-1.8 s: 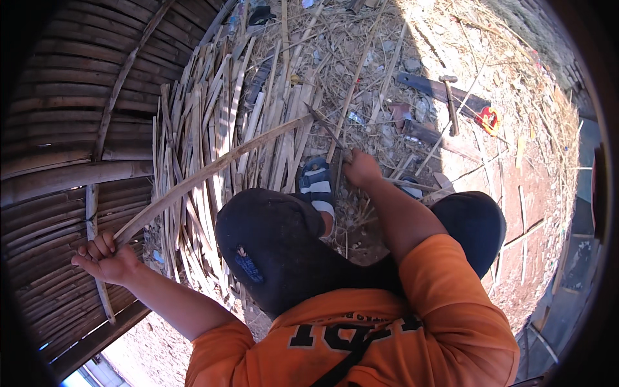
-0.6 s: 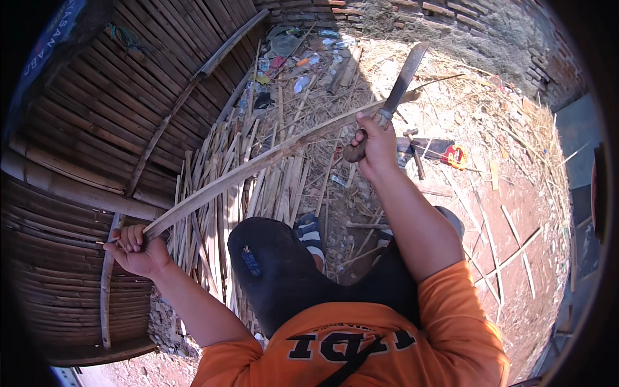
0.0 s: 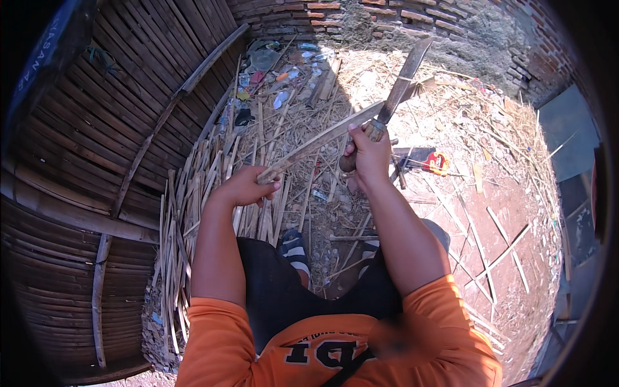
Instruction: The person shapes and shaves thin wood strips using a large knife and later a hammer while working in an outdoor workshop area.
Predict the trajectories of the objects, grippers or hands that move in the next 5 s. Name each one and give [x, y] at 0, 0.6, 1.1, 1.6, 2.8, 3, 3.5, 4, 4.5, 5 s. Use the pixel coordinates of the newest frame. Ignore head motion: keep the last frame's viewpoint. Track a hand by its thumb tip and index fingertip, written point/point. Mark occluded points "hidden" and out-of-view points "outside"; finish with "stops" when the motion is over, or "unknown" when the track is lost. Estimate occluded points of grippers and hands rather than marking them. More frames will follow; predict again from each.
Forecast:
large machete knife: [392, 101] [270, 166] [274, 174] [275, 183] [253, 209] [283, 138] [269, 172] [259, 214] [268, 194] [272, 178]
long tan bamboo strip: [334, 132] [247, 151] [253, 180] [258, 196] [259, 165] [265, 180] [272, 182] [276, 183] [268, 185] [261, 195]
left hand: [282, 186]/[270, 175] [205, 233]/[201, 236] [209, 265]/[204, 270] [213, 279]/[208, 285] [226, 273]/[227, 283] [234, 274]/[229, 283] [233, 280]/[229, 290] [231, 285]/[227, 293] [225, 293]/[221, 301] [216, 295]/[211, 301]
right hand: [353, 124]/[362, 126] [321, 178]/[326, 164] [335, 168]/[338, 157] [333, 172]/[334, 161] [315, 200]/[313, 190] [328, 172]/[331, 161] [329, 180]/[331, 168] [321, 193]/[322, 182] [329, 182]/[332, 171] [335, 182]/[336, 167]

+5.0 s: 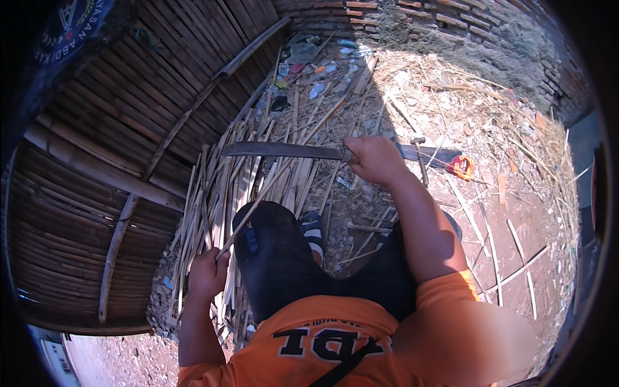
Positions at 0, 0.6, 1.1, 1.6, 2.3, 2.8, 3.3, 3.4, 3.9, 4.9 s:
large machete knife: [295, 151] [336, 102] [327, 105] [312, 119] [273, 184] [280, 189] [312, 131] [336, 104] [348, 98] [486, 94]
long tan bamboo strip: [284, 167] [283, 159] [293, 158] [286, 148] [288, 151] [289, 163] [285, 165] [284, 165] [295, 161] [219, 187]
left hand: [226, 254]/[221, 260] [231, 244]/[225, 252] [244, 242]/[242, 257] [245, 243]/[248, 262] [245, 250]/[247, 271] [240, 259]/[241, 277] [232, 255]/[227, 260] [231, 256]/[226, 261] [227, 258]/[223, 263] [214, 239]/[200, 232]
right hand: [353, 161]/[355, 147] [362, 144]/[367, 135] [356, 151]/[359, 139] [352, 154]/[355, 145] [334, 175]/[334, 163] [339, 175]/[339, 161] [363, 152]/[364, 140] [369, 144]/[373, 132] [369, 144]/[371, 132] [468, 126]/[474, 129]

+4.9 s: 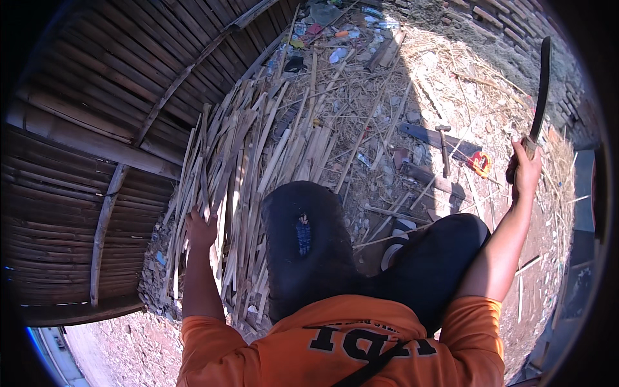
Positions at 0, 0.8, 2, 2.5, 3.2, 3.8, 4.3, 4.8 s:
large machete knife: [538, 116] [533, 154] [526, 147] [522, 141] [520, 138] [500, 98] [517, 73] [445, 64]
pale flat bamboo strip: hidden hidden [272, 172] [268, 173] [256, 165] [293, 97] [387, 46] [403, 54]
left hand: [218, 215]/[200, 208] [279, 230]/[268, 218] [248, 217]/[241, 207] [244, 216]/[237, 207] [239, 207]/[233, 201] [252, 168]/[247, 161] [350, 99]/[347, 92] [358, 100]/[357, 91]
right hand: [515, 139]/[519, 144] [519, 156]/[520, 165] [511, 147]/[513, 156] [505, 144]/[506, 152] [502, 143]/[502, 150] [482, 125]/[486, 132] [498, 114]/[504, 112] [463, 131]/[473, 120]

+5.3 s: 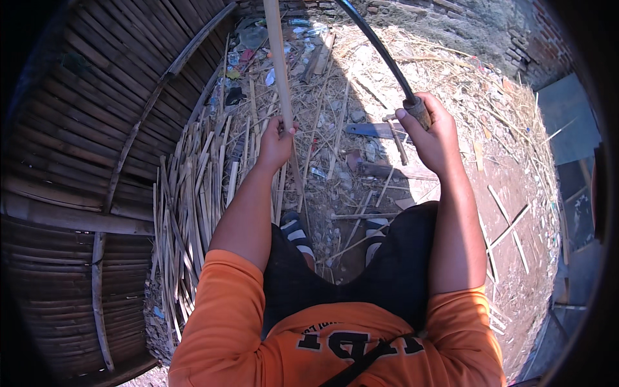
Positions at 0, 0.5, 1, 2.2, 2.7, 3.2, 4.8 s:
large machete knife: [387, 58] [369, 60] [326, 85] [279, 158] [259, 186] [267, 201] [280, 202]
pale flat bamboo strip: [282, 82] [258, 93] [266, 84] [284, 136] [269, 170] [289, 186] [299, 185]
left hand: [296, 128]/[294, 123] [308, 131]/[304, 126] [301, 132]/[302, 121] [250, 214]/[250, 228] [260, 242]/[255, 249] [270, 245]/[260, 249] [273, 247]/[264, 249]
right hand: [399, 112]/[407, 105] [386, 120]/[396, 108] [369, 139]/[376, 120] [343, 179]/[343, 155] [322, 198]/[316, 181] [329, 196]/[325, 181] [338, 182]/[335, 168]

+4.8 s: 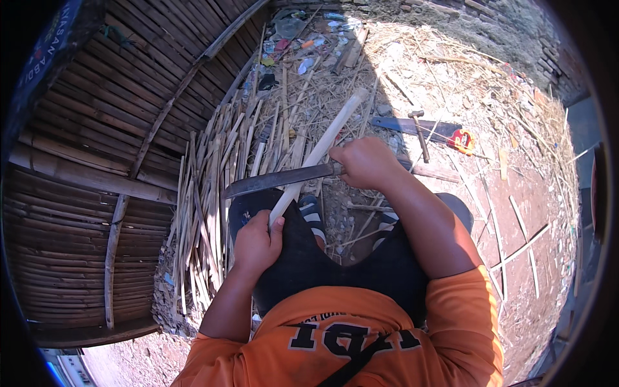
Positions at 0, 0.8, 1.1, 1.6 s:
large machete knife: [293, 176] [292, 160] [352, 89] [374, 72]
pale flat bamboo strip: [311, 162] [309, 153] [309, 165] [257, 143]
left hand: [279, 217]/[271, 218] [279, 216]/[270, 220] [280, 217]/[272, 222] [237, 209]/[235, 211]
right hand: [350, 163]/[350, 150] [353, 165]/[349, 149] [379, 128]/[385, 121] [396, 114]/[404, 104]

